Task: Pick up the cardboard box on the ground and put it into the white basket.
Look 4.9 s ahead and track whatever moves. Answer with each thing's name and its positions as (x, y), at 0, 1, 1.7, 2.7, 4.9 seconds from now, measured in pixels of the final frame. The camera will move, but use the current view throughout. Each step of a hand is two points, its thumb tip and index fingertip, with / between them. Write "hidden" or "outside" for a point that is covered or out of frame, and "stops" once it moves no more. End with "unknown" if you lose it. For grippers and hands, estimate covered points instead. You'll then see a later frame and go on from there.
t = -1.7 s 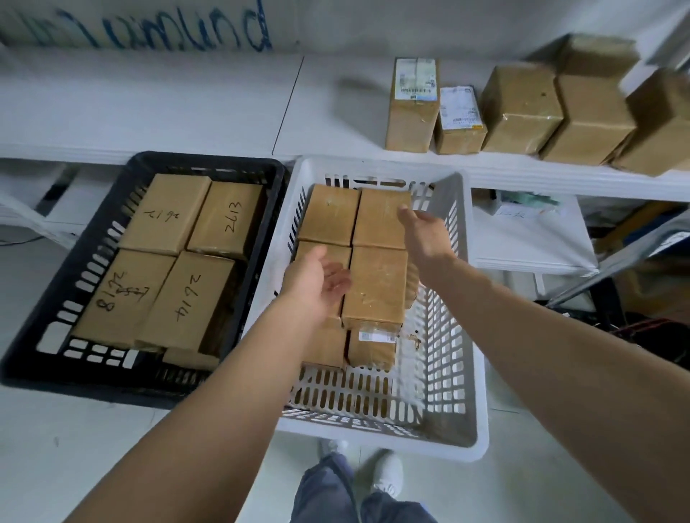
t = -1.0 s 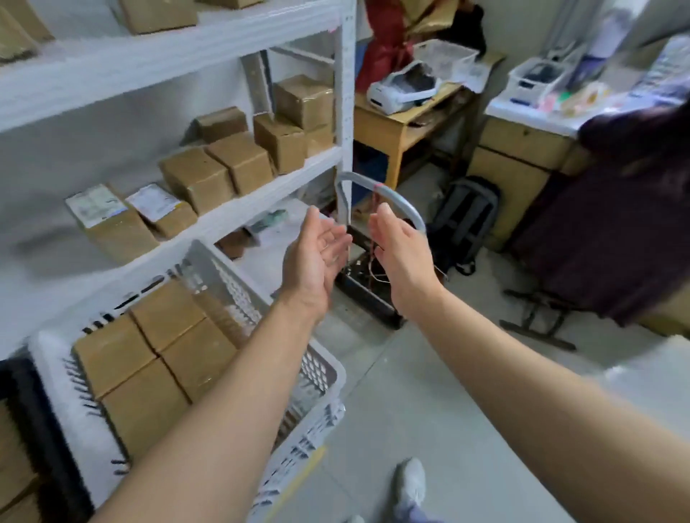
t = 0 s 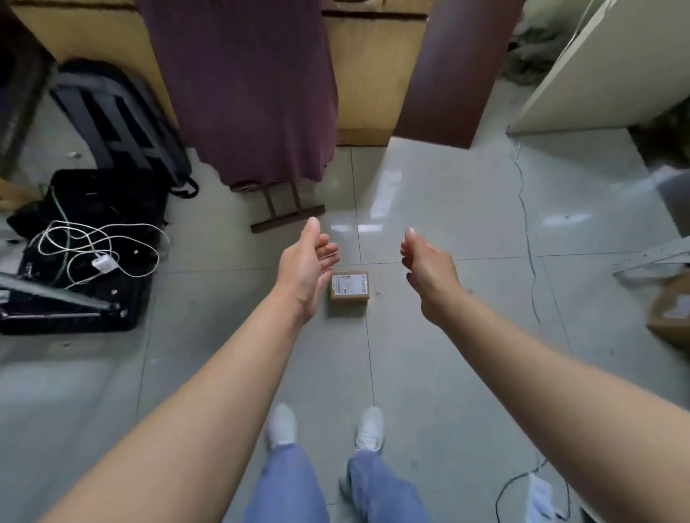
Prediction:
small cardboard box with white shipping label: (349, 287) (349, 284) (332, 217) outside outside
left hand: (316, 220)/(335, 239) (337, 271)/(340, 278) (296, 202)/(310, 213) unknown
right hand: (407, 231)/(396, 253) (362, 273)/(356, 283) (366, 189)/(353, 204) unknown

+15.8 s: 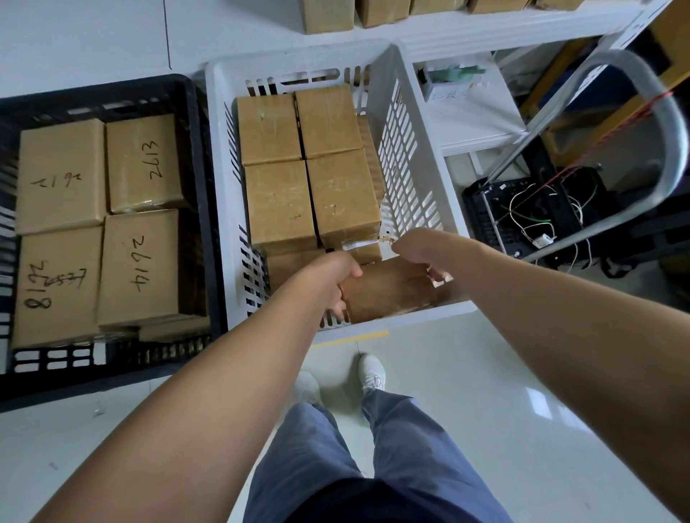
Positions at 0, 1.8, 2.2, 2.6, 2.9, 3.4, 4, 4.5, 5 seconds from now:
small cardboard box with white shipping label: (388, 289) (309, 308) (309, 308) (309, 308) (309, 308) (309, 308) hidden hidden hidden
left hand: (359, 282)/(336, 284) (279, 265)/(277, 280) unknown
right hand: (405, 245)/(405, 248) (345, 266)/(351, 265) (360, 189)/(363, 204) (356, 180)/(361, 195) (355, 116)/(350, 149) (231, 37)/(238, 89) (111, 199)/(151, 217) (129, 219)/(165, 228) (118, 237)/(173, 208)

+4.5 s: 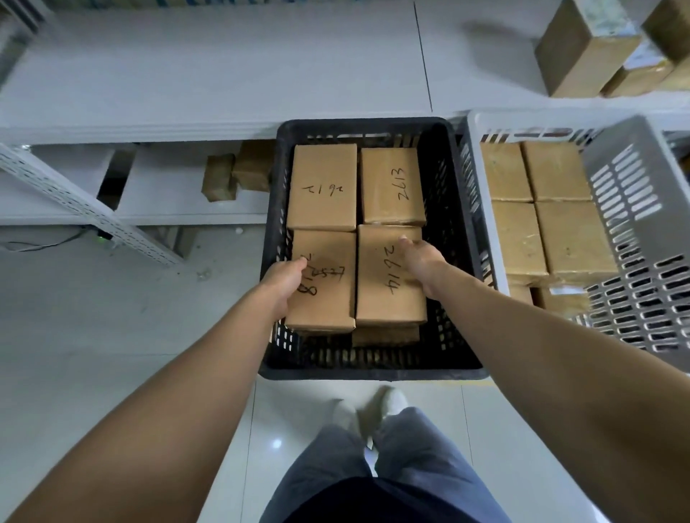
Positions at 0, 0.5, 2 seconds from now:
left hand: (303, 258)/(306, 267) (305, 258)/(309, 265) (315, 197)/(306, 199)
right hand: (403, 232)/(409, 244) (382, 245)/(418, 228) (398, 182)/(413, 191)

